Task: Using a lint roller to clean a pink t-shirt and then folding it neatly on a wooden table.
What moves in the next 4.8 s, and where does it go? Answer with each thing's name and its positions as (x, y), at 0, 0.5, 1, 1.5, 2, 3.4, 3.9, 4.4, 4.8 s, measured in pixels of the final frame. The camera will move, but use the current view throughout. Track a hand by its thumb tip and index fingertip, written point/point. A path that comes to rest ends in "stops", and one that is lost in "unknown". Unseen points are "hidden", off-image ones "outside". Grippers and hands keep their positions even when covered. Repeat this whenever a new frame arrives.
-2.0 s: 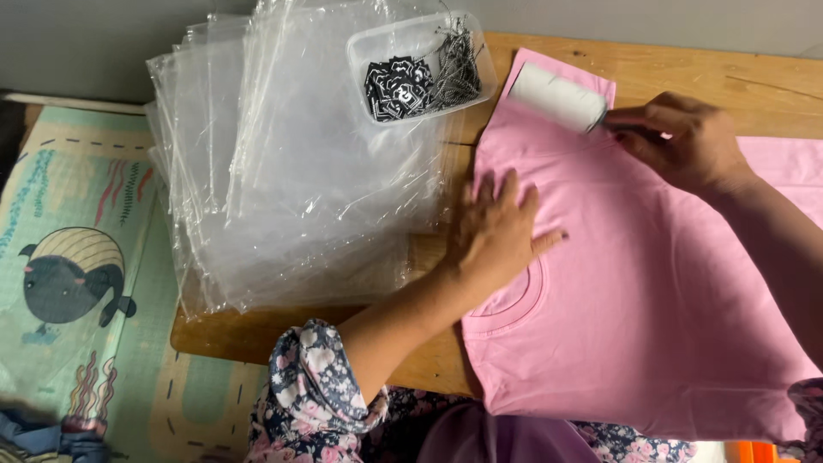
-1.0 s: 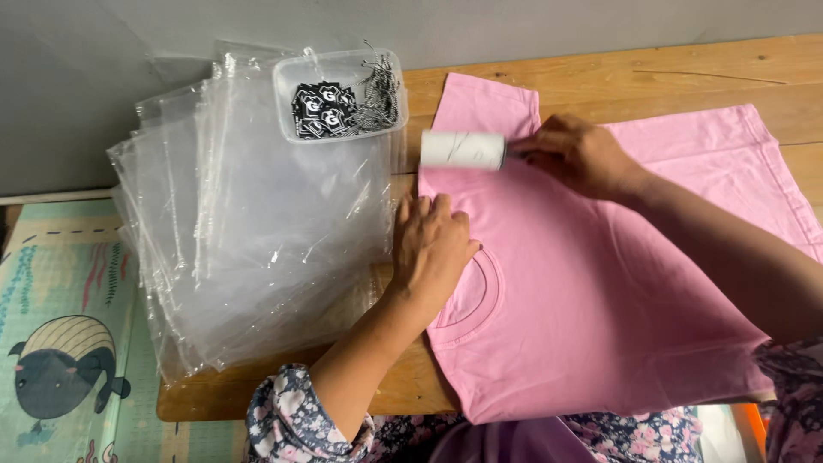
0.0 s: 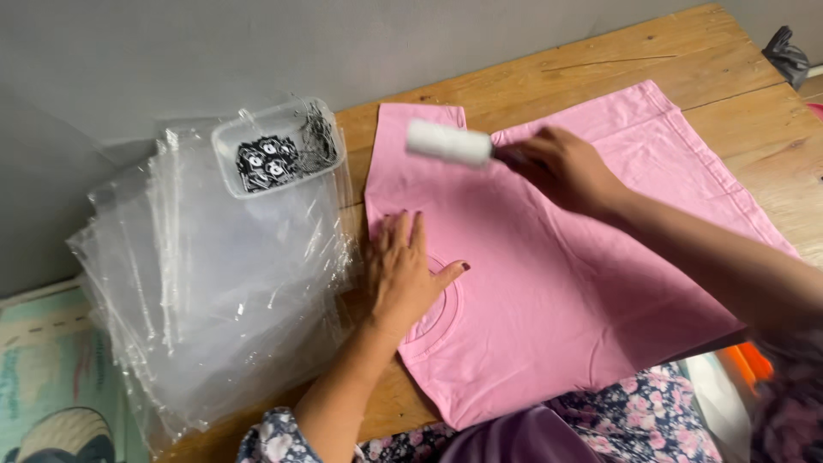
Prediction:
white lint roller: (451, 143) (589, 84) (639, 105) (634, 185) (633, 260) (610, 54) outside outside (649, 140)
pink t-shirt: (553, 251) (553, 251) (553, 251) (553, 251) (553, 251) (554, 237) (531, 219) (500, 113) (501, 190)
left hand: (464, 266)/(423, 217) (451, 252)/(411, 214) (475, 270)/(439, 220) (475, 269)/(438, 215) (492, 296)/(461, 232) (404, 138)/(376, 122) (370, 58)/(337, 46) (305, 219)/(311, 193) (398, 317)/(396, 299)
right hand: (509, 163)/(502, 151) (623, 124)/(614, 109) (690, 141)/(678, 128) (699, 233)/(684, 212) (703, 316)/(694, 287) (641, 96)/(643, 81) (728, 24)/(730, 24) outside (693, 188)/(695, 175)

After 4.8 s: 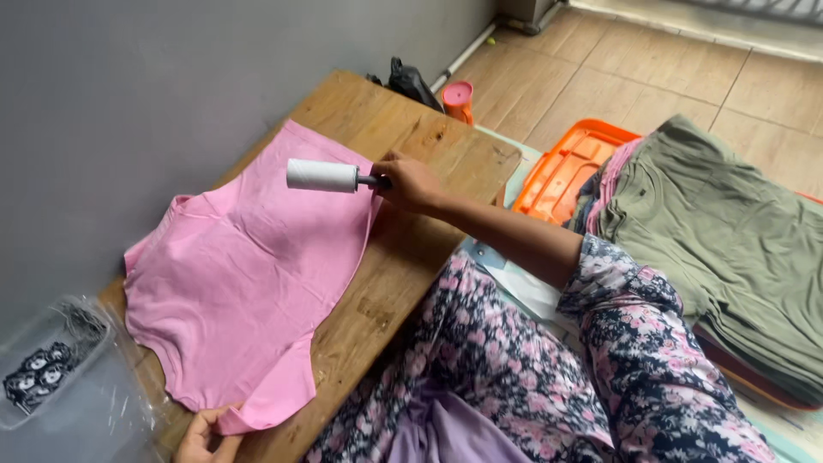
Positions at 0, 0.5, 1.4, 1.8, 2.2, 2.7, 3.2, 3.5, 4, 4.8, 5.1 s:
white lint roller: (325, 176) (342, 168) (394, 130) (340, 176) (335, 196) (312, 318) (396, 168) (382, 231) (289, 272) (254, 199) (215, 256)
pink t-shirt: (251, 270) (253, 274) (302, 252) (299, 266) (310, 253) stops
left hand: (244, 421)/(235, 408) (275, 437)/(267, 426) (324, 437)/(316, 423) (297, 391)/(283, 382) (302, 340)/(259, 329) (298, 341)/(257, 331) (300, 344)/(256, 335) (302, 343)/(258, 334) (273, 317)/(230, 305) (257, 319)/(208, 305) (281, 325)/(232, 301)
right hand: (378, 186)/(373, 178) (391, 191)/(390, 181) (431, 148)/(437, 139) (408, 198)/(388, 186) (385, 209)/(365, 204) (380, 315)/(367, 307) (443, 203)/(430, 195) (441, 252)/(427, 244) (356, 267)/(333, 259) (294, 192)/(287, 194) (271, 239)/(243, 237)

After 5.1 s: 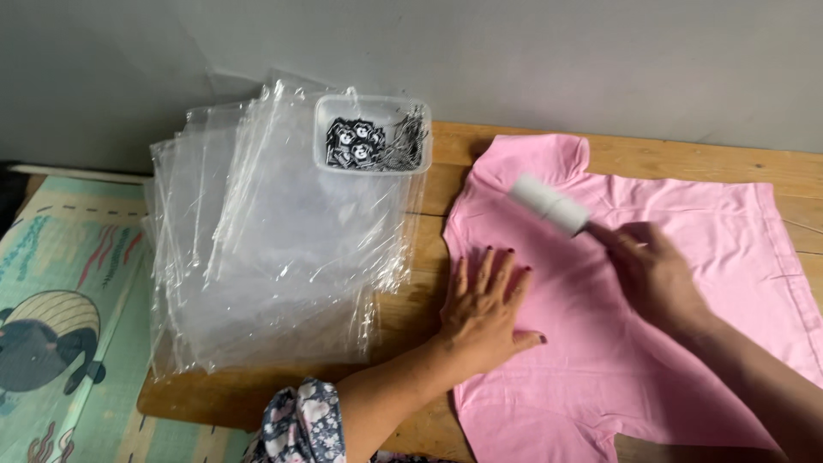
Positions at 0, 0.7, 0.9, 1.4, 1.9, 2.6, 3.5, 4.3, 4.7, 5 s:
white lint roller: (550, 206) (504, 172) (506, 165) (488, 197) (485, 202) (517, 231) (503, 219) (496, 218) (496, 220) (513, 167)
left hand: (547, 337)/(530, 264) (546, 347)/(532, 275) (548, 346)/(533, 274) (548, 345)/(534, 274) (547, 345)/(533, 273) (457, 220)/(451, 184) (436, 197)/(437, 176) (432, 193)/(429, 174) (419, 191)/(419, 167) (431, 189)/(420, 170)
right hand: (613, 254)/(597, 224) (564, 214)/(544, 188) (558, 207)/(544, 185) (549, 227)/(531, 207) (548, 231)/(528, 212) (580, 277)/(560, 248) (566, 259)/(548, 238) (557, 257)/(539, 233) (557, 264)/(539, 242) (560, 218)/(550, 194)

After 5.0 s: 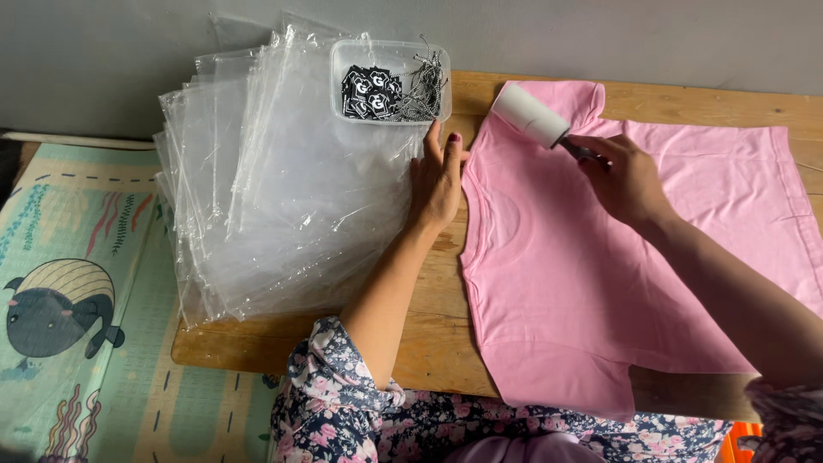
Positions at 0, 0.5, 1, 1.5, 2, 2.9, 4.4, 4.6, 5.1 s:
white lint roller: (532, 116) (490, 328) (600, 120) (562, 167) (658, 151) (484, 368) (753, 129) (644, 216) (798, 143)
left hand: (456, 135)/(439, 120) (468, 151)/(452, 125) (499, 213)/(487, 196) (524, 238)/(505, 189) (518, 226)/(507, 189) (504, 181)/(497, 191) (532, 256)/(517, 188) (541, 278)/(525, 190) (542, 299)/(527, 203)
right hand: (581, 166)/(570, 142) (571, 328)/(543, 312) (639, 172)/(633, 151) (628, 201)/(615, 182) (678, 191)/(670, 191) (572, 366)/(547, 351) (767, 185)/(760, 170) (701, 273)/(690, 249) (798, 204)/(802, 181)

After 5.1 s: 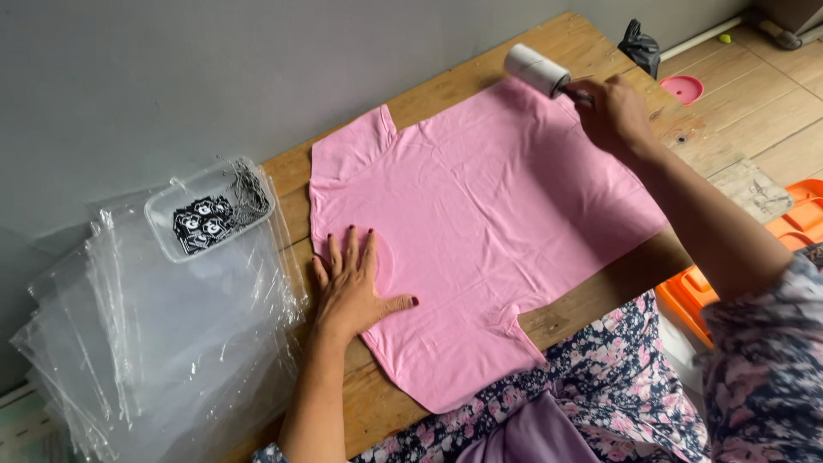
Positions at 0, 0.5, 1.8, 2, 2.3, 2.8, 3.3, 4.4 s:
white lint roller: (539, 71) (516, 129) (588, 168) (630, 156) (562, 251) (537, 290) (654, 203) (538, 164)
left hand: (420, 303)/(371, 232) (425, 315)/(382, 237) (434, 322)/(398, 242) (435, 324)/(399, 241) (434, 322)/(398, 242) (434, 322)/(397, 241) (435, 322)/(400, 242) (423, 294)/(378, 233)
right hand: (570, 111)/(561, 94) (572, 150)/(559, 144) (634, 215)/(631, 200) (673, 219)/(662, 196) (628, 292)/(617, 266) (615, 324)/(608, 303) (698, 264)/(691, 238) (594, 211)/(580, 189)

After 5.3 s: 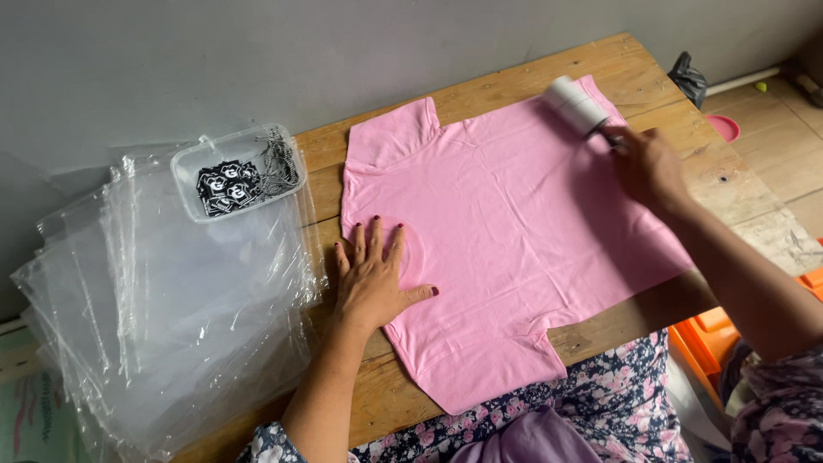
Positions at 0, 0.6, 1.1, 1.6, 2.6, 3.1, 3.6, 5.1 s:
white lint roller: (577, 105) (491, 104) (492, 159) (510, 193) (633, 138) (601, 210) (537, 304) (507, 354)
left hand: (437, 291)/(399, 227) (435, 290)/(398, 226) (436, 289)/(398, 227) (437, 290)/(401, 228) (433, 290)/(400, 224) (432, 290)/(400, 224) (449, 309)/(419, 230) unknown
right hand: (615, 153)/(604, 133) (532, 144)/(517, 125) (545, 188)/(530, 170) (574, 226)/(564, 207) (657, 186)/(658, 169) (645, 265)/(639, 243) (612, 347)/(590, 325) (545, 334)/(543, 329)

